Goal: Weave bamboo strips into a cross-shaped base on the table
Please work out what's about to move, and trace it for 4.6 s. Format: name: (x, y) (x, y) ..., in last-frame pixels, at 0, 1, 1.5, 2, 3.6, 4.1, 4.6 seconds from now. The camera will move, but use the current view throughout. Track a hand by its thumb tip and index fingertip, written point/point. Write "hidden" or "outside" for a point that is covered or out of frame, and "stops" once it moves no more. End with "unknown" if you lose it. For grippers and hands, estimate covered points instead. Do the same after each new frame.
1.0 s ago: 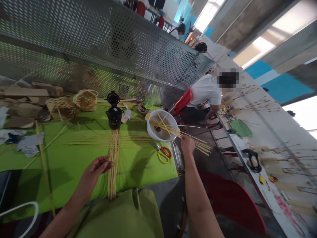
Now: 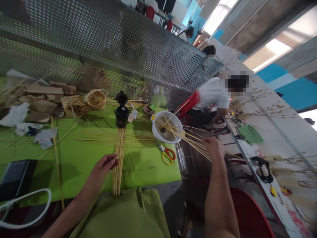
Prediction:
scissors with red and yellow handles: (166, 154) (166, 154) (166, 154) (166, 154) (161, 168) (140, 170) (134, 171)
long bamboo strip: (187, 134) (123, 153) (112, 157) (113, 162) (110, 154) (110, 151) (104, 149)
left hand: (117, 160)/(117, 157) (128, 153)/(126, 150) (114, 156)/(114, 151) (113, 159)/(111, 150) (107, 146)/(105, 142) (110, 147)/(108, 144) (105, 147)/(102, 146)
right hand: (204, 141)/(202, 141) (129, 166)/(131, 165) (120, 175)/(120, 173) (119, 176)/(120, 174) (160, 169)/(158, 166) (139, 173)/(135, 167) (126, 180)/(127, 165)

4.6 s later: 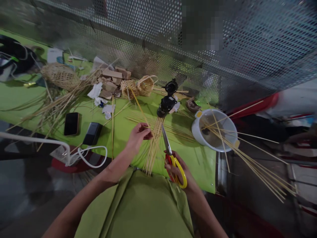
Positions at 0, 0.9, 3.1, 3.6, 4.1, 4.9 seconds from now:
scissors with red and yellow handles: (172, 161) (170, 176) hidden (168, 176) (167, 176) (167, 173)
right hand: (166, 166)/(165, 153) (170, 180)/(161, 171) unknown

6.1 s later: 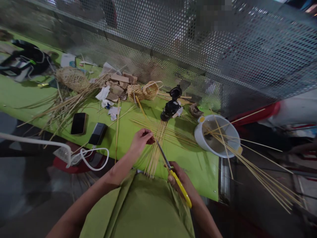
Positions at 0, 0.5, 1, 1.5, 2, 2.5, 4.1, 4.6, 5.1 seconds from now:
left hand: (155, 132)/(152, 134) (155, 133)/(152, 135) (158, 135)/(153, 138) (154, 130)/(151, 134) (153, 131)/(150, 134) (155, 135)/(152, 138) (152, 134)/(148, 132) (154, 135)/(150, 135) (149, 127)/(145, 131)
right hand: (166, 176)/(165, 168) (166, 175)/(164, 169) (165, 173)/(164, 167) (165, 176)/(165, 168) (163, 177)/(164, 168) (164, 176)/(163, 168) (160, 174)/(161, 167) (161, 173)/(162, 166) (161, 176)/(163, 168)

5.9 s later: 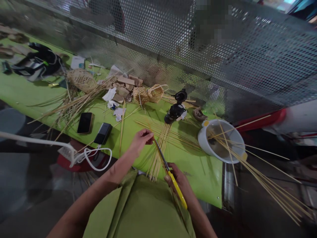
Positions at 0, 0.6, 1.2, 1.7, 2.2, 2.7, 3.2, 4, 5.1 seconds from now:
long bamboo strip: (155, 139) (156, 140) (157, 139) (158, 141) (157, 141) (159, 144) (160, 144) (163, 150) (163, 154)

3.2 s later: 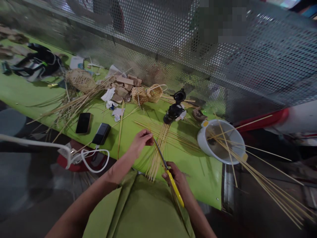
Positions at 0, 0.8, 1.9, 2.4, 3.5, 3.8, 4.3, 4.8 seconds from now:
scissors with red and yellow handles: (169, 173) (171, 173) (169, 174) (169, 174) (169, 173) (171, 172) (178, 171) (181, 167)
long bamboo strip: (157, 145) (160, 152) (160, 155) (161, 158) (164, 163) (165, 164) (168, 168) (174, 166)
right hand: (162, 173)/(163, 167) (163, 174)/(163, 168) (161, 174)/(163, 169) (163, 175)/(163, 168) (162, 172)/(163, 168) (164, 171)/(165, 167) (168, 171)/(170, 161) (172, 173)/(172, 160)

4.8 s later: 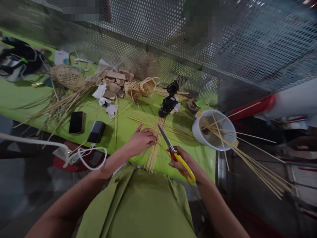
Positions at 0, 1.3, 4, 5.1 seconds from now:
scissors with red and yellow handles: (177, 157) (168, 154) (162, 167) (163, 166)
long bamboo strip: (170, 157) (150, 133) (142, 132) (142, 132)
left hand: (155, 143)/(158, 144) (151, 132)/(149, 132) (144, 130)/(141, 132) (144, 131)/(140, 133)
right hand: (168, 163)/(168, 151) (157, 154)/(162, 145) (161, 170)/(156, 164) (156, 168)/(155, 162)

